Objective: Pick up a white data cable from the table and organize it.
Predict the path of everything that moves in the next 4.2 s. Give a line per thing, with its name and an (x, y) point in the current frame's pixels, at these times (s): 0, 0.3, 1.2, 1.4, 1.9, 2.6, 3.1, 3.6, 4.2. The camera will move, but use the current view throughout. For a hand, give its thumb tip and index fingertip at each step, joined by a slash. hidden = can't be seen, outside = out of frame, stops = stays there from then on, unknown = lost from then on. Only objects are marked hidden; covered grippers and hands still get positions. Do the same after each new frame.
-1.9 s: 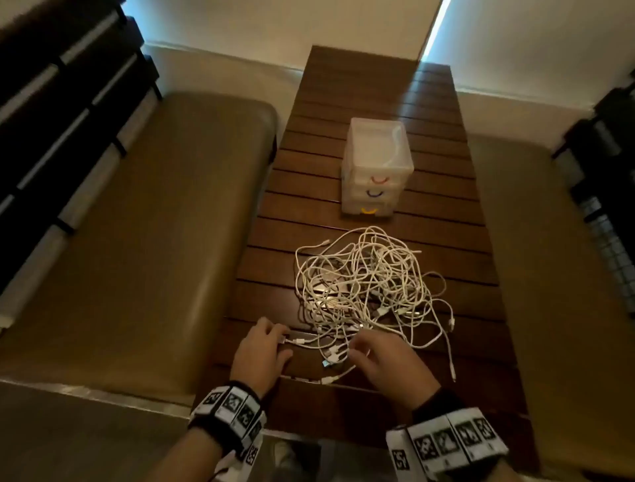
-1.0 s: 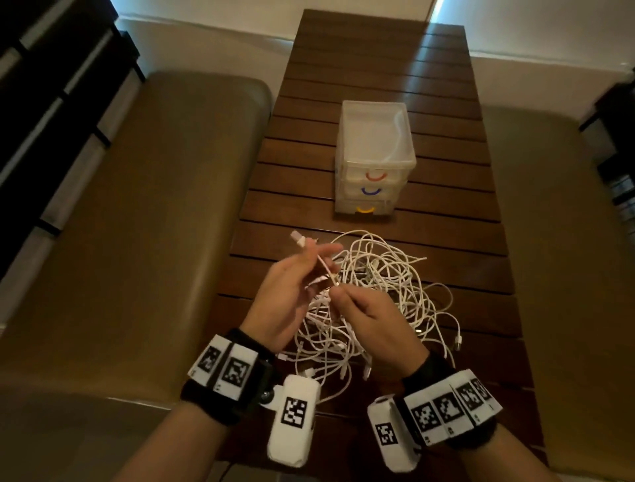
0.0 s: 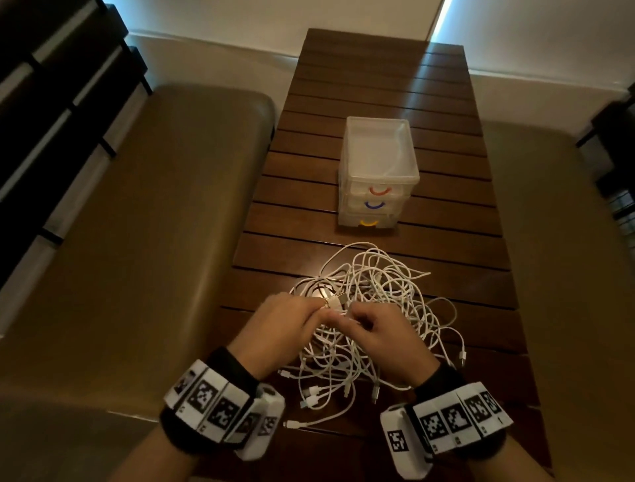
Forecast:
white USB data cable bunch: (325, 312) (272, 255) (272, 272) (250, 280) (196, 273) (279, 317) (278, 279) (238, 265) (288, 275)
left hand: (335, 305)/(332, 322) (252, 239)/(260, 262) (288, 267)/(282, 290) (260, 276)/(260, 281) (200, 267)/(205, 275) (331, 296)/(332, 329) (274, 255)/(293, 280) (234, 233)/(253, 270) (302, 271)/(303, 289)
right hand: (332, 317)/(349, 339) (340, 310)/(351, 336) (338, 319)/(343, 343) (315, 337)/(322, 349) (282, 383)/(287, 364) (322, 302)/(310, 284) (321, 311)/(322, 320) (318, 307)/(338, 331) (329, 307)/(345, 322)

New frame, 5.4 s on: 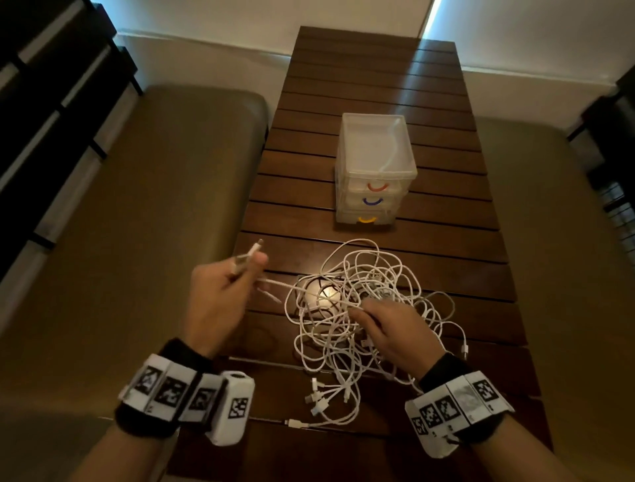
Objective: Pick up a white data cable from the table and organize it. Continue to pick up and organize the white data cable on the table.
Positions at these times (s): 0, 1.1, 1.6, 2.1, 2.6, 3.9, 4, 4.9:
white USB data cable bunch: (256, 273) (308, 306) (272, 272) (307, 310) (241, 277) (258, 259) (239, 267) (182, 309)
left hand: (267, 255)/(267, 289) (329, 310)/(328, 304) (273, 267)/(283, 257) (324, 320)/(334, 317) (252, 271)/(262, 285) (264, 244)/(280, 259) (234, 244)/(254, 253) (146, 270)/(146, 234)
right hand: (353, 311)/(362, 325) (333, 313)/(342, 324) (343, 303)/(353, 315) (339, 316)/(345, 323) (357, 304)/(360, 313) (339, 291)/(351, 298) (339, 286)/(336, 287) (325, 323)/(326, 327)

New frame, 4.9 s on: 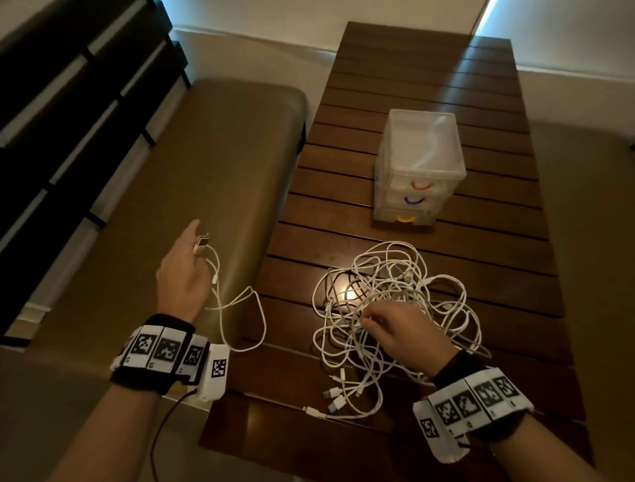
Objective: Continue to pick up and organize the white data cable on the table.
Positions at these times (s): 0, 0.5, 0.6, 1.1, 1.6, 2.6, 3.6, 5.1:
white USB data cable bunch: (223, 290) (252, 283) (257, 283) (271, 287) (273, 293) (334, 274) (333, 293) (324, 290)
left hand: (194, 250)/(196, 217) (288, 264)/(303, 271) (297, 268)/(309, 278) (306, 277)/(319, 289) (321, 281)/(339, 298) (363, 253)/(373, 286) (361, 303)/(349, 322) (337, 309)/(361, 285)
right hand: (360, 319)/(360, 322) (331, 401)/(327, 380) (330, 394)/(328, 372) (334, 404)/(328, 387) (339, 325)/(335, 325) (381, 264)/(356, 273) (362, 312)/(380, 330) (369, 291)/(361, 292)

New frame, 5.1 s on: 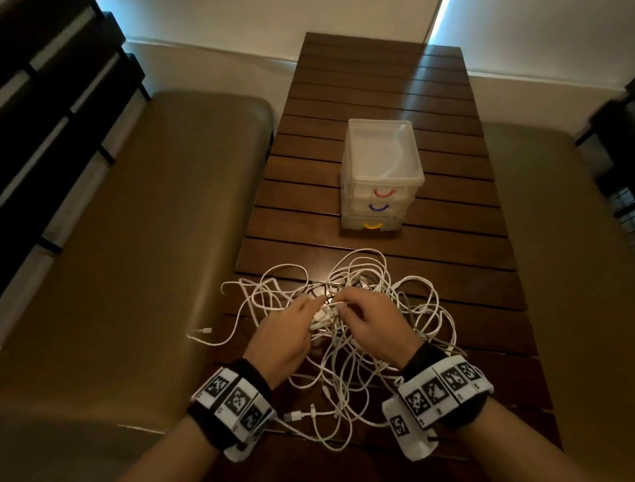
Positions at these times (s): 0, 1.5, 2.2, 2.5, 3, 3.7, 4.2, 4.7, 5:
white USB data cable bunch: (293, 306) (225, 277) (284, 300) (279, 292) (208, 291) (140, 289) (195, 301) (237, 307) (246, 304)
left hand: (306, 324)/(330, 297) (219, 255)/(231, 276) (315, 312)/(338, 295) (296, 293)/(291, 317) (186, 268)/(196, 280) (125, 268)/(141, 268) (196, 284)/(213, 290) (247, 299)/(262, 324) (256, 289)/(287, 310)
right hand: (337, 303)/(330, 305) (338, 304)/(348, 319) (333, 315)/(339, 327) (338, 318)/(350, 333) (326, 320)/(323, 322) (302, 343)/(305, 344) (284, 365)/(306, 361) (293, 369)/(303, 360) (300, 340)/(305, 346)

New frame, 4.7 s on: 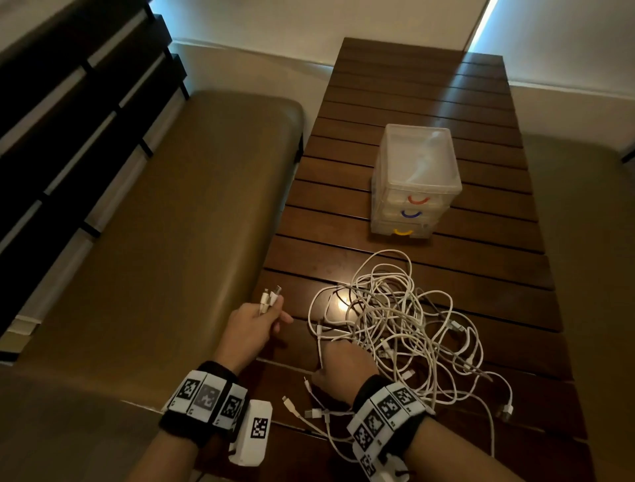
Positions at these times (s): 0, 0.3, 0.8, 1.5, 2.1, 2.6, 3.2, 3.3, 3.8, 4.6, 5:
white USB data cable bunch: (268, 301) (277, 299) (305, 312) (214, 270) (337, 314) (223, 242) (315, 308) (319, 314) (240, 258) (321, 320) (265, 270)
left hand: (277, 295)/(291, 320) (288, 286)/(316, 309) (334, 298)/(355, 325) (178, 204)/(206, 267) (346, 310)/(348, 328) (220, 206)/(235, 227) (328, 315)/(355, 282) (332, 321)/(354, 312) (239, 237)/(248, 247) (350, 333)/(349, 335) (265, 262)/(278, 285)
right hand: (316, 368)/(326, 360) (328, 340)/(332, 346) (336, 353)/(323, 346) (350, 314)/(367, 331) (349, 326)/(348, 331) (366, 296)/(374, 322) (350, 309)/(356, 329) (351, 313)/(356, 327) (360, 302)/(365, 322) (355, 324)/(360, 341) (361, 313)/(371, 329)

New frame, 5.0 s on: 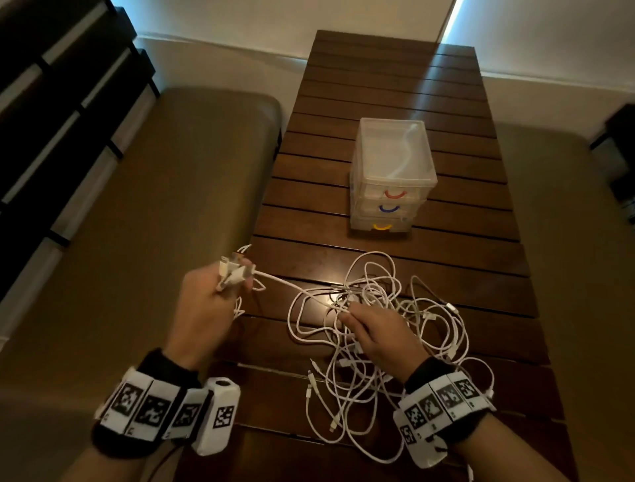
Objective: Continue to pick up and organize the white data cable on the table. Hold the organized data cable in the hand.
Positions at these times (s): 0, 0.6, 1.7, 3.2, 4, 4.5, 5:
white USB data cable bunch: (238, 274) (278, 310) (133, 279) (161, 271) (282, 320) (283, 311) (279, 305)
tangled pile of white cables: (377, 340) (377, 340) (377, 340) (377, 340) (359, 341) (350, 336) (347, 337)
left hand: (237, 267)/(250, 290) (299, 322)/(328, 295) (94, 253)/(106, 261) (136, 247)/(136, 245) (330, 338)/(346, 326) (307, 327)/(316, 343) (297, 305)/(316, 317)
right hand: (340, 313)/(351, 328) (336, 321)/(348, 338) (353, 315)/(359, 329) (350, 324)/(358, 339) (351, 337)/(351, 341) (345, 325)/(342, 311) (362, 354)/(362, 311)

